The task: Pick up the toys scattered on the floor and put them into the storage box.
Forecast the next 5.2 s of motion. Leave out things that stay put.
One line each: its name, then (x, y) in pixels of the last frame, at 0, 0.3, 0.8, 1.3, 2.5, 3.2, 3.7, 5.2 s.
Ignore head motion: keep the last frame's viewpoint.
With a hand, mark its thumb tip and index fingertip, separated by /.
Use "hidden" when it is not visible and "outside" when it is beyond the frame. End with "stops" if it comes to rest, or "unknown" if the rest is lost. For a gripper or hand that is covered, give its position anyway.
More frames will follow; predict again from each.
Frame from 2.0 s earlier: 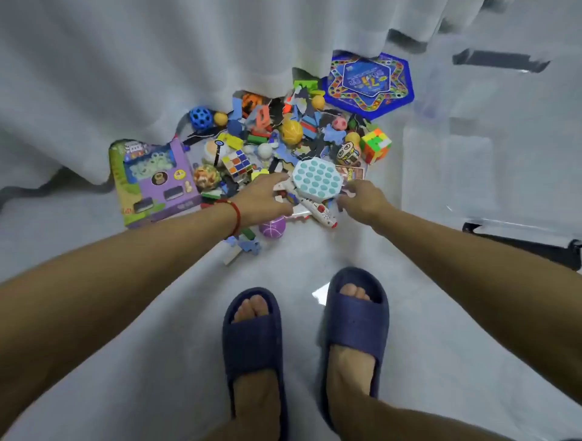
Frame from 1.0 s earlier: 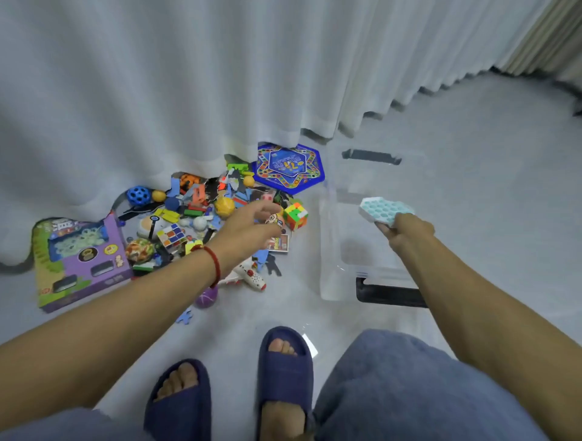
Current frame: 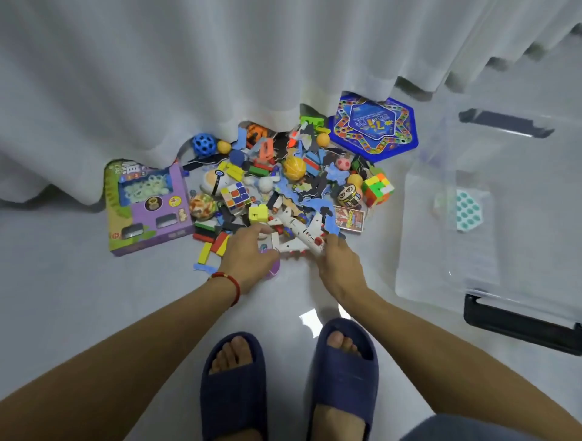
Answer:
white and yellow toy airplane: (302, 233) (382, 181) (476, 250) stops
small round brown and pink toy: (349, 195) (349, 195) (349, 195) (348, 194) (468, 277) stops
bright stickerless puzzle cube: (377, 188) (377, 188) (377, 188) (377, 188) (377, 188) (377, 188) (377, 180) (497, 276)
left hand: (274, 250)/(274, 230) (325, 164)/(310, 137) (373, 208)/(366, 178) (294, 234)/(297, 213) (502, 207)/(491, 175) (255, 251)/(253, 227) (236, 207)/(243, 176) (282, 219)/(286, 223)
right hand: (320, 255)/(326, 245) (414, 206)/(402, 212) (530, 215)/(513, 221) (349, 218)/(358, 202) outside (353, 223)/(368, 206) (368, 195)/(375, 172) (353, 205)/(352, 206)

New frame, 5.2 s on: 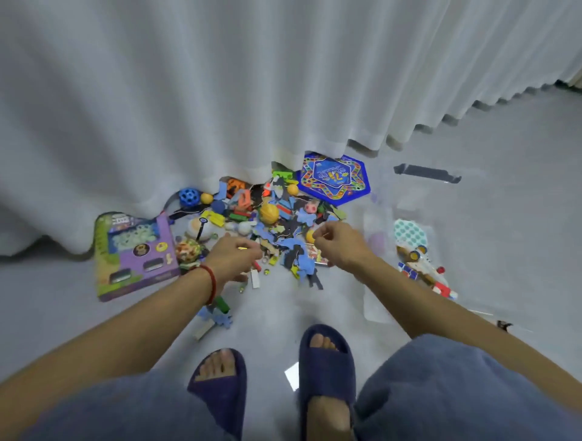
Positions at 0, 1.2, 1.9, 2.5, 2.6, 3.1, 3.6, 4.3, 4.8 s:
bunch of blue and black animal puzzle pieces: (298, 256) (300, 252) (422, 215) (420, 246) (420, 251) (419, 273) (419, 273) hidden hidden
bunch of dark mixed animal puzzle pieces: (273, 233) (276, 236) (328, 206) hidden hidden hidden hidden hidden hidden
small printed card box: (318, 257) (318, 257) (318, 257) (318, 257) (318, 257) (304, 254) (298, 243) hidden hidden
left hand: (260, 253)/(263, 256) (273, 247)/(275, 231) (326, 203)/(320, 199) (327, 235)/(322, 226) (298, 245)/(293, 237) (253, 257)/(254, 250) (306, 223)/(317, 232) (307, 229)/(306, 233) (198, 254)/(196, 238)
right hand: (316, 239)/(316, 240) (300, 249)/(304, 245) (419, 219)/(422, 211) (386, 222)/(374, 217) (333, 237)/(328, 233) (303, 262)/(306, 244) (297, 256)/(298, 216) (434, 217)/(432, 219) (261, 238)/(260, 223)

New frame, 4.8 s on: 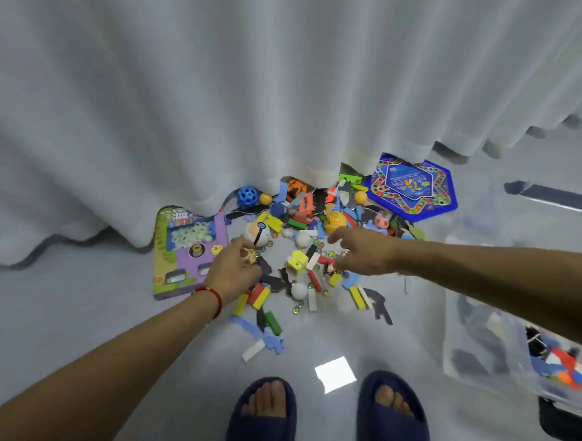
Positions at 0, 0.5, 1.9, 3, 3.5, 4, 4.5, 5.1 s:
multicoloured patterned ball: (247, 256) (247, 260) (478, 252) stops
yellow cube toy: (297, 260) (292, 269) (551, 301) stops
white poke ball with black stripe: (257, 233) (257, 233) (257, 233) (285, 226) (516, 221) (514, 250) (513, 274) (513, 274)
large yellow patterned ball: (336, 222) (336, 222) (336, 222) (346, 224) outside (549, 264) (518, 251) (518, 251)
left hand: (257, 269)/(255, 249) (245, 266)/(248, 245) (337, 252)/(336, 237) (308, 231)/(293, 209) outside/(581, 226) (421, 223)/(417, 212) (261, 345)/(257, 325) (261, 348)/(255, 315)
right hand: (331, 262)/(329, 241) (296, 270)/(286, 254) (419, 239)/(416, 248) (341, 227)/(352, 202) outside (551, 251)/(530, 248) (330, 326)/(330, 308) (272, 335)/(273, 317)

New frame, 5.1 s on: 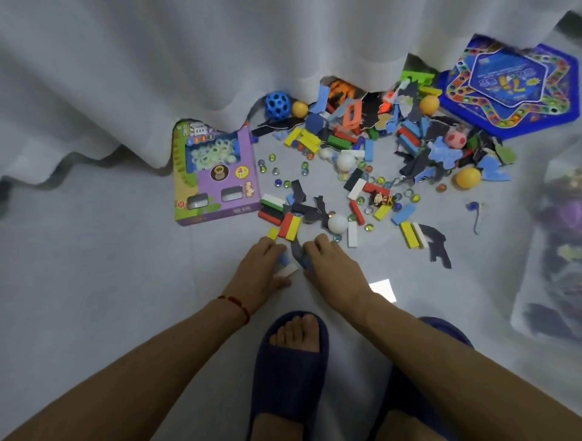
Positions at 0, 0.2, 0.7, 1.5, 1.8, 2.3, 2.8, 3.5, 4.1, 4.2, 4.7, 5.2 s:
bunch of white, yellow and blue blocks and pieces: (286, 266) (286, 267) (283, 258) (301, 235) (321, 233) (407, 233) hidden hidden hidden hidden hidden hidden
bunch of black puzzle pieces and dominoes: (300, 255) (304, 255) (318, 258) (421, 221) (409, 227) (481, 234) outside hidden hidden hidden hidden hidden
small white ball: (337, 224) (337, 224) (337, 224) (337, 224) (337, 224) (337, 224) (337, 224) (337, 224) (336, 225) (338, 226) (343, 224) (375, 205)
red and white domino pair: (355, 225) (355, 225) (355, 225) (355, 225) (355, 225) (355, 225) (355, 225) (355, 225) (355, 208) (354, 210) hidden hidden
red and yellow domino pair: (280, 228) (280, 228) (280, 228) (280, 228) (280, 228) (280, 228) (280, 228) (280, 228) (286, 225) (286, 225) (291, 235) (329, 222)
left hand: (291, 282)/(285, 247) (289, 277)/(284, 252) (287, 263)/(282, 252) (311, 236)/(300, 228) (334, 227)/(325, 234) (421, 211)/(430, 211) unknown
right hand: (304, 270)/(306, 251) (310, 259)/(314, 252) (325, 275)/(328, 264) (424, 229)/(435, 234) (415, 237)/(421, 236) (464, 223)/(473, 223) outside (411, 239)/(410, 225) (328, 233)/(343, 214) (331, 230)/(345, 214) (345, 229)/(350, 213) (366, 205)/(374, 194)

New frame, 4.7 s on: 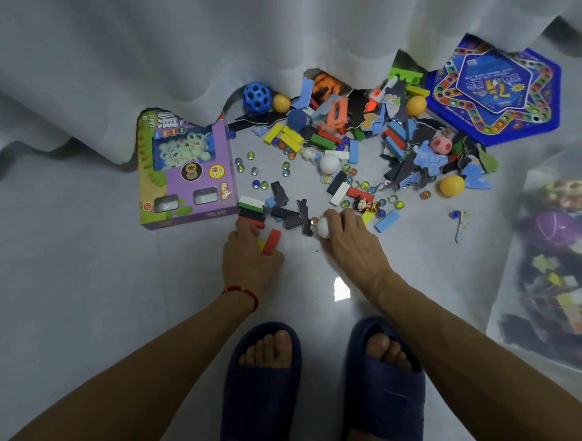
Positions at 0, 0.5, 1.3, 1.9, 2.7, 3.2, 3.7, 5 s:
small white ball: (324, 227) (357, 208) (298, 236) (293, 241) outside stops
red and white domino pair: hidden hidden (272, 298) (248, 313) outside hidden hidden hidden
red and yellow domino pair: (269, 243) (310, 232) (89, 418) (147, 367) hidden hidden hidden hidden
stack of red, black, green and white dominoes: (251, 212) (251, 212) (251, 212) (251, 212) hidden hidden (260, 218) (292, 177)
bunch of black puzzle pieces: (290, 212) (290, 212) (290, 212) (290, 212) (290, 212) (290, 212) (292, 213) (359, 177)
left hand: (279, 250)/(257, 232) (312, 224)/(320, 224) (118, 408)/(107, 415) (170, 358)/(157, 370) unknown
right hand: (326, 235)/(332, 218) (349, 213)/(357, 201) (235, 301)/(246, 296) (217, 322)/(220, 314) outside (474, 191)/(459, 198) (307, 226)/(309, 201) (355, 152)/(347, 149)

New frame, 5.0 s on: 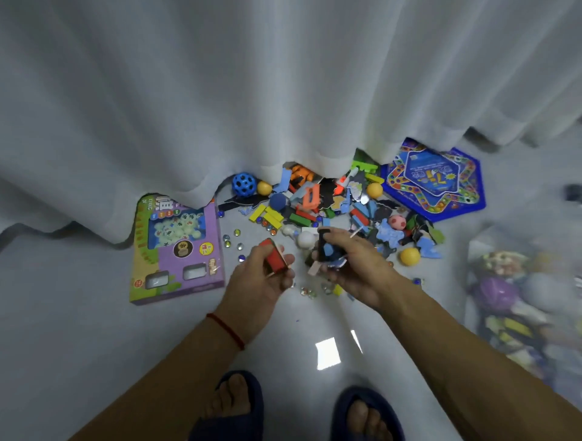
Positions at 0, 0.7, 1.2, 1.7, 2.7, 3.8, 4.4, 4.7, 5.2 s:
bunch of black puzzle pieces: (331, 252) outside outside outside stops
few glass marbles: (307, 292) (307, 292) (307, 292) (307, 292) (303, 285) (546, 313) hidden hidden hidden
small figurine with yellow and blue dominoes: (340, 278) (340, 278) (340, 278) (340, 278) (340, 281) outside hidden hidden hidden
left hand: (273, 246)/(285, 251) outside (441, 249)/(418, 254) (313, 300)/(299, 277) (307, 284)/(308, 277) outside/(576, 304) (557, 278)/(556, 260) (367, 272)/(381, 268) (339, 307)/(337, 301)
right hand: (324, 237)/(318, 234) outside outside (357, 306)/(362, 285) (342, 289)/(346, 276) outside outside (441, 279)/(433, 271) (417, 285)/(417, 281)

